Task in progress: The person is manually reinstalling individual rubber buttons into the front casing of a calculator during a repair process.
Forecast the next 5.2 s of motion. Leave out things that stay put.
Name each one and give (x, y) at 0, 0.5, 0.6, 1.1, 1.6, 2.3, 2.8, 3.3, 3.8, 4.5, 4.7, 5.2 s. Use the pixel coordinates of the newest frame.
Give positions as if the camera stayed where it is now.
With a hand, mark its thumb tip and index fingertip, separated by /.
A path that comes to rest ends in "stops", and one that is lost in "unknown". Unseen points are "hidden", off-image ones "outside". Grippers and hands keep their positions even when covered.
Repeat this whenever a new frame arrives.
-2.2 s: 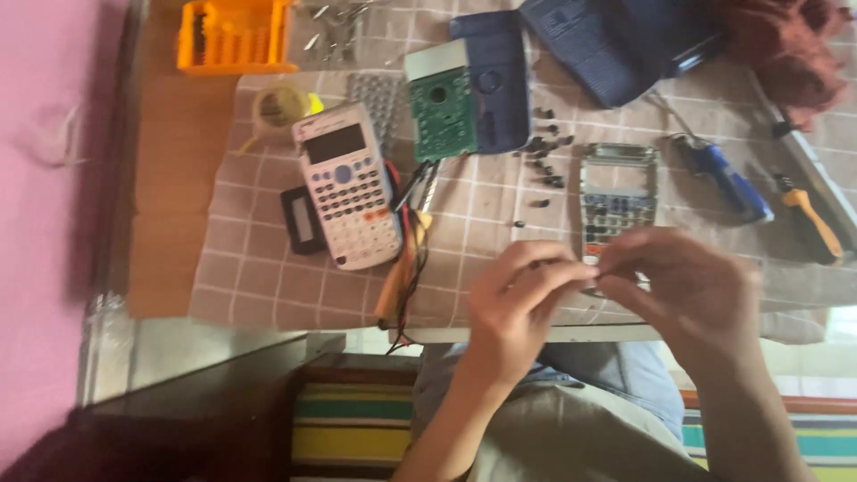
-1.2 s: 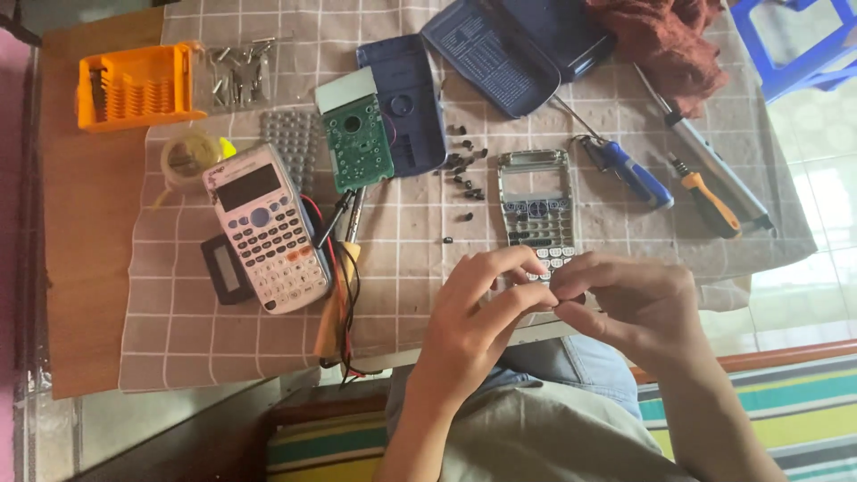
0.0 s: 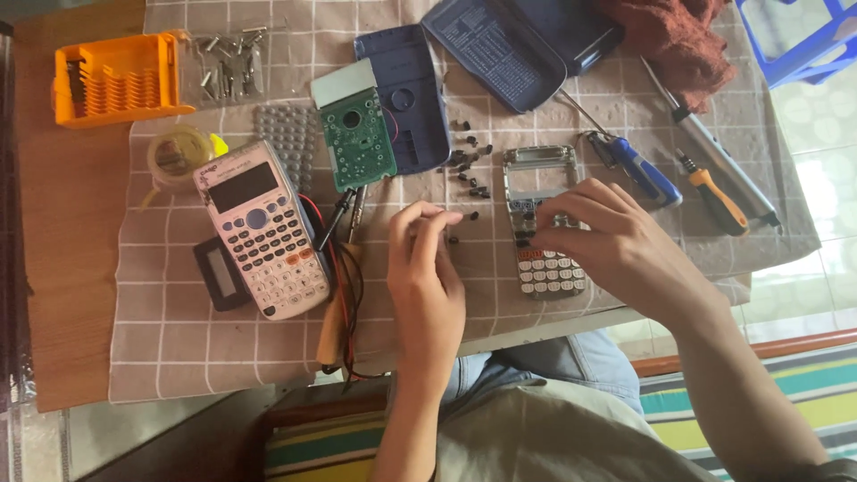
small black calculator button: (454, 240) (450, 241) (449, 241) (445, 242) (485, 242) (532, 261) (563, 303) (559, 302) (583, 261) (545, 229) (557, 234) (577, 278)
left hand: (436, 242)/(459, 217) (439, 245)/(458, 222) (444, 242)/(457, 222) (410, 241)/(416, 217) (466, 260)/(469, 231) (526, 268)/(524, 256) (558, 304)/(563, 295) (543, 298)/(558, 296) (468, 230)/(483, 201) (471, 229)/(474, 212) (489, 241)/(485, 212) (574, 286)/(566, 279)
right hand: (547, 235)/(537, 246) (553, 251)/(534, 250) (551, 253)/(536, 250) (452, 256)/(443, 242) (496, 244)/(490, 240) (539, 273)/(529, 258) (562, 309)/(544, 309) (567, 310)/(551, 286) (591, 268)/(565, 263) (554, 234)/(546, 219) (560, 241)/(556, 225) (586, 287)/(577, 275)

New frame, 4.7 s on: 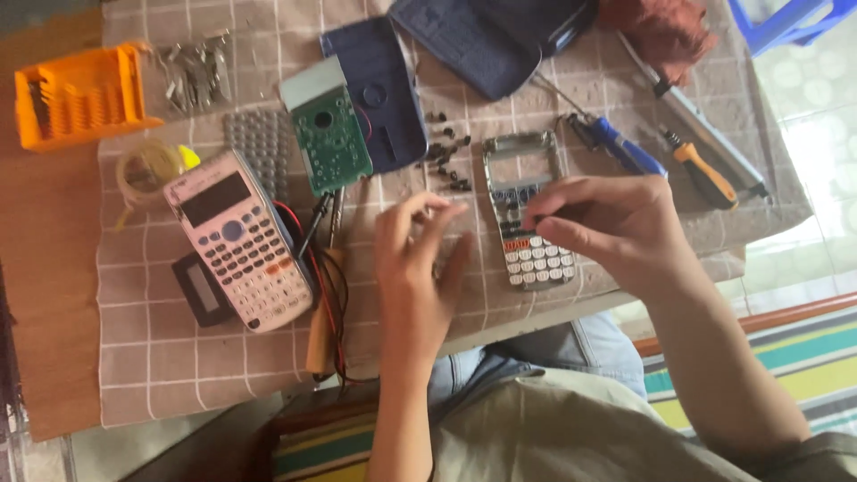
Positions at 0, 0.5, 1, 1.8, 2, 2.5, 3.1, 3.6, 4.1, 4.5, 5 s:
small black calculator button: (538, 221) (558, 264) (568, 282) (526, 269) (534, 243) (512, 207) (511, 203) hidden hidden hidden hidden
small black calculator button: (454, 204) (454, 204) (454, 204) (454, 204) (454, 204) (454, 204) (454, 204) (453, 225) (453, 249) (462, 279) (463, 276)
small black calculator button: (463, 186) (463, 186) (463, 186) (463, 186) (463, 186) (463, 186) (463, 186) (466, 182) (493, 234) (492, 271) (487, 256)
left hand: (472, 231)/(464, 204) (555, 273)/(546, 267) (560, 292)/(559, 273) (522, 274)/(526, 268) (507, 265)/(503, 248) (470, 231)/(464, 221) (468, 230)/(457, 210) (463, 229)/(456, 227) (460, 244)/(458, 240) (484, 288)/(460, 280) (476, 287)/(448, 279)
right hand: (542, 227)/(537, 211) (569, 273)/(559, 261) (563, 284)/(567, 271) (547, 284)/(534, 258) (542, 253)/(535, 237) (521, 204)/(526, 209) (538, 198)/(519, 204) (473, 192)/(473, 178) (493, 239)/(491, 229) (499, 265)/(495, 264) (496, 263)/(492, 251)

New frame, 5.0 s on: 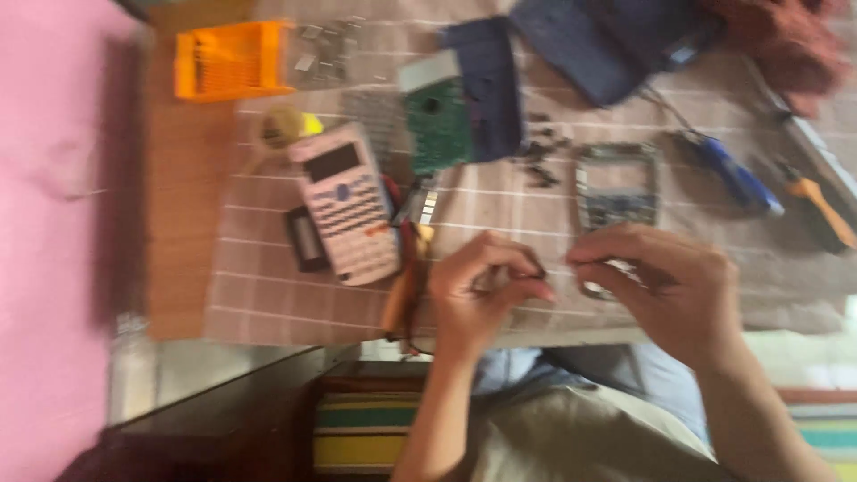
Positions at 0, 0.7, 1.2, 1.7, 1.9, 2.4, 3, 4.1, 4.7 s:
small black calculator button: (544, 276) (525, 265) (543, 298) (596, 295) (653, 263) (574, 299) (642, 251) (613, 235) (610, 231)
small black calculator button: (569, 261) (528, 244) stops
left hand: (559, 287)/(532, 275) (543, 276)/(518, 265) (557, 318)/(537, 296) (587, 310)/(580, 292) (584, 303)/(579, 274) (570, 304)/(574, 298) (561, 285)/(560, 262) (560, 263)/(565, 250) (562, 262)/(563, 251)
right hand: (578, 269)/(575, 258) (530, 260)/(532, 247) (542, 301)/(534, 290) (597, 296)/(600, 281) (650, 264)/(658, 261) (579, 305)/(573, 295) (641, 263)/(641, 250) (618, 241)/(626, 237) (616, 232)/(635, 244)

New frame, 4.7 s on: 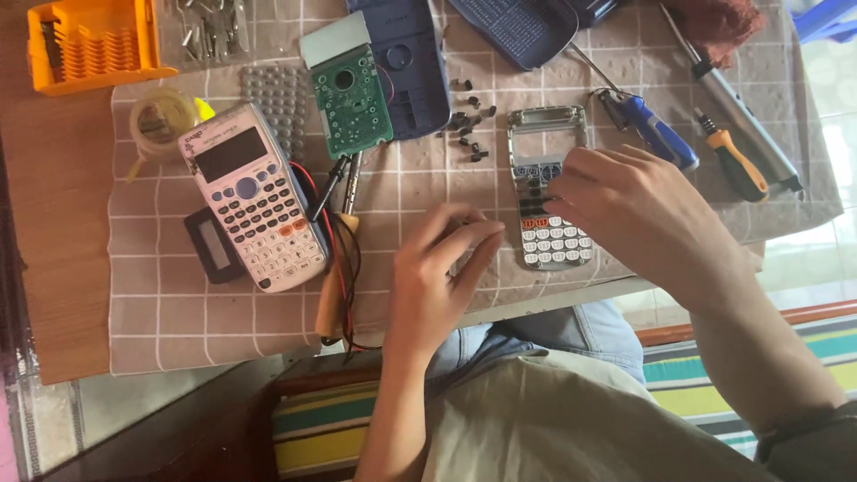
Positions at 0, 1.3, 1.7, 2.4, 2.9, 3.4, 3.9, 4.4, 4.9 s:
small black calculator button: (462, 224) (462, 224) (467, 229) (500, 242) (504, 245) (617, 210) (600, 224) (612, 228) (534, 196)
left hand: (499, 239)/(499, 227) (433, 213)/(447, 197) (437, 216)/(444, 195) (488, 244)/(486, 236) (490, 254)/(486, 244) (493, 248)/(491, 247) (497, 245)/(488, 246) stops
right hand: (552, 200)/(571, 211) (501, 238)/(499, 222) (482, 230)/(472, 222) (505, 234)/(507, 232) (511, 240)/(515, 241) (609, 211)/(610, 208) (594, 220)/(598, 224) (607, 227)/(606, 225) (561, 205)/(543, 202)

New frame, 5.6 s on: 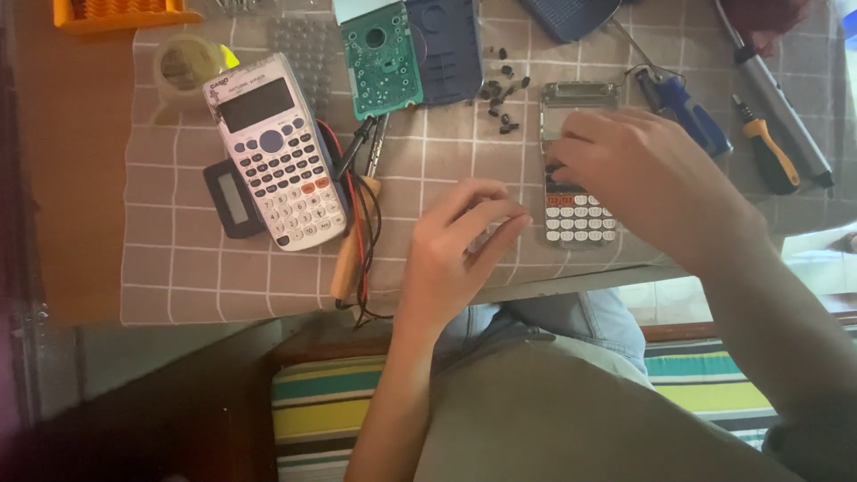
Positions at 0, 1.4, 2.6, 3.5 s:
small black calculator button: (505, 118) (504, 127) (518, 223) (534, 236)
left hand: (524, 219)/(516, 217) (525, 224)/(523, 215) (513, 212)/(513, 216) (523, 233)/(530, 231)
right hand: (583, 174)/(570, 173) (511, 116)/(513, 121) (516, 225)/(515, 219) (540, 249)/(533, 235)

